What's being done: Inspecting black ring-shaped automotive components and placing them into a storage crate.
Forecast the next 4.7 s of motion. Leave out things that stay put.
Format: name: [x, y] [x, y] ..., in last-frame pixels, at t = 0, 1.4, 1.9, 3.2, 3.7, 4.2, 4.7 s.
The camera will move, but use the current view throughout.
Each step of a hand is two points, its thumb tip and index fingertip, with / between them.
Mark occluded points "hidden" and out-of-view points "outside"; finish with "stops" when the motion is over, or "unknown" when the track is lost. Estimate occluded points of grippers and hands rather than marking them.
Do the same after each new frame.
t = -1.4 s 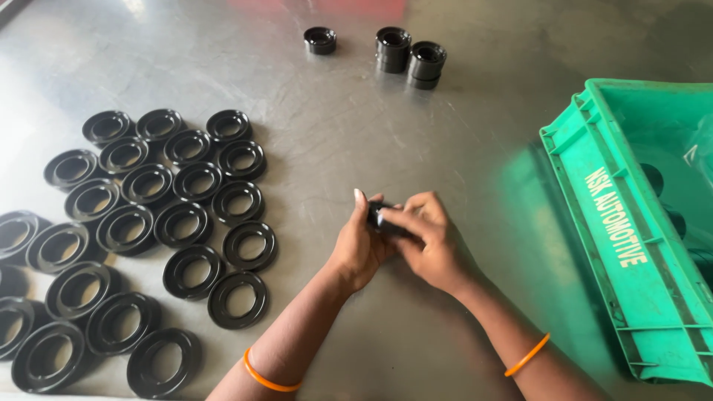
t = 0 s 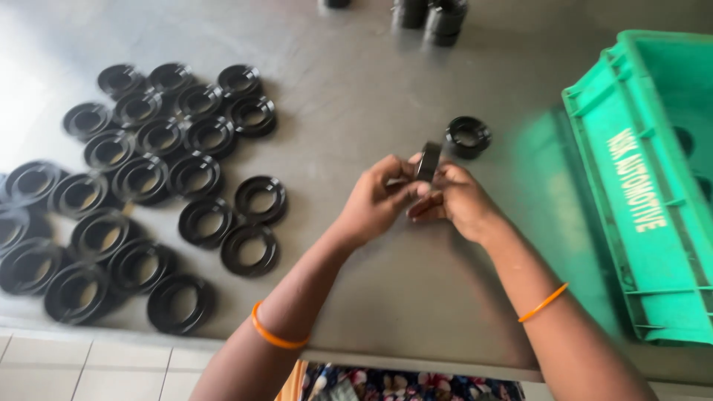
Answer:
black ring seal: [428, 163] [412, 169] [392, 175] [456, 129] stops
black ring seal: [252, 115] [252, 115] [252, 115] [443, 160] [440, 172] [439, 166] [426, 172]
left hand: [423, 185]/[418, 178] [383, 154]/[412, 166] [353, 141]/[397, 158] [435, 182]/[436, 180] [436, 188]/[440, 186] [437, 188]/[435, 187] [400, 159]/[420, 169]
right hand: [431, 170]/[420, 160] [421, 174]/[416, 165] [388, 198]/[387, 163] [435, 166]/[429, 143] [447, 156]/[436, 138] [442, 163]/[432, 143] [429, 163]/[425, 150]

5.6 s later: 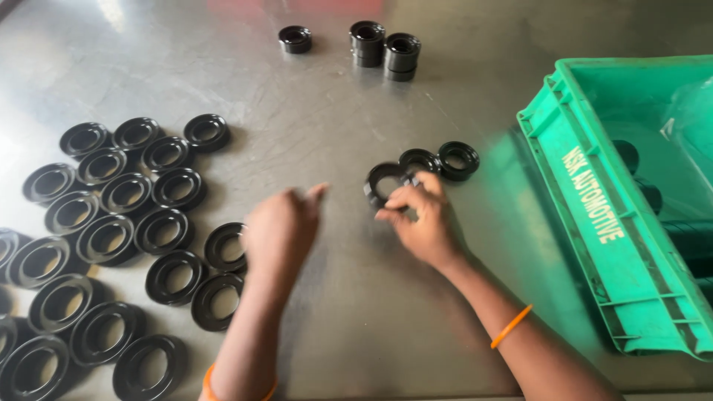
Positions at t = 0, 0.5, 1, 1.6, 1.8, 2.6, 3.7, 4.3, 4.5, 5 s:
black ring seal: [388, 185] [459, 153] [466, 152] stops
black ring seal: [228, 246] [306, 220] [389, 192] [397, 208] [398, 207] [391, 209] [417, 157] [421, 153] [424, 156] [421, 160]
black ring seal: [163, 232] [163, 232] [163, 232] [163, 232] [163, 232] [163, 232] [163, 232] [259, 215] [300, 209] [387, 194]
left hand: [323, 187]/[304, 218] [283, 230]/[271, 227] [393, 211]/[391, 206] [397, 219]/[404, 214] [401, 223]/[403, 215] [376, 203]/[395, 209] [229, 185]/[189, 178] [198, 212]/[168, 202] [206, 220]/[194, 217] [386, 220]/[385, 210]
right hand: [381, 215]/[392, 203] [445, 166]/[458, 159] [403, 193]/[397, 171] [410, 202]/[391, 175] [407, 201]/[393, 181] [394, 197]/[387, 194] [407, 184]/[411, 174] [415, 182]/[415, 168] [408, 188]/[407, 177] [391, 200]/[379, 201]

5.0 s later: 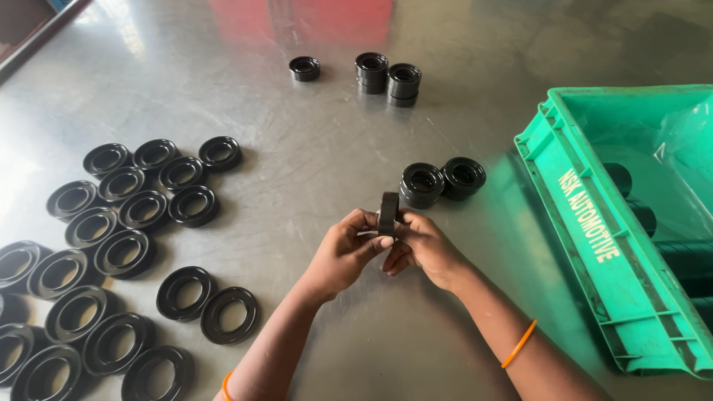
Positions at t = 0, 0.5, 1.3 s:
black ring seal: [388, 214] [395, 230] [389, 227]
left hand: [389, 238]/[388, 229] [403, 248]/[403, 240] [383, 227]/[398, 229]
right hand: [394, 219]/[383, 220] [401, 230]/[390, 205] [395, 223]/[387, 209]

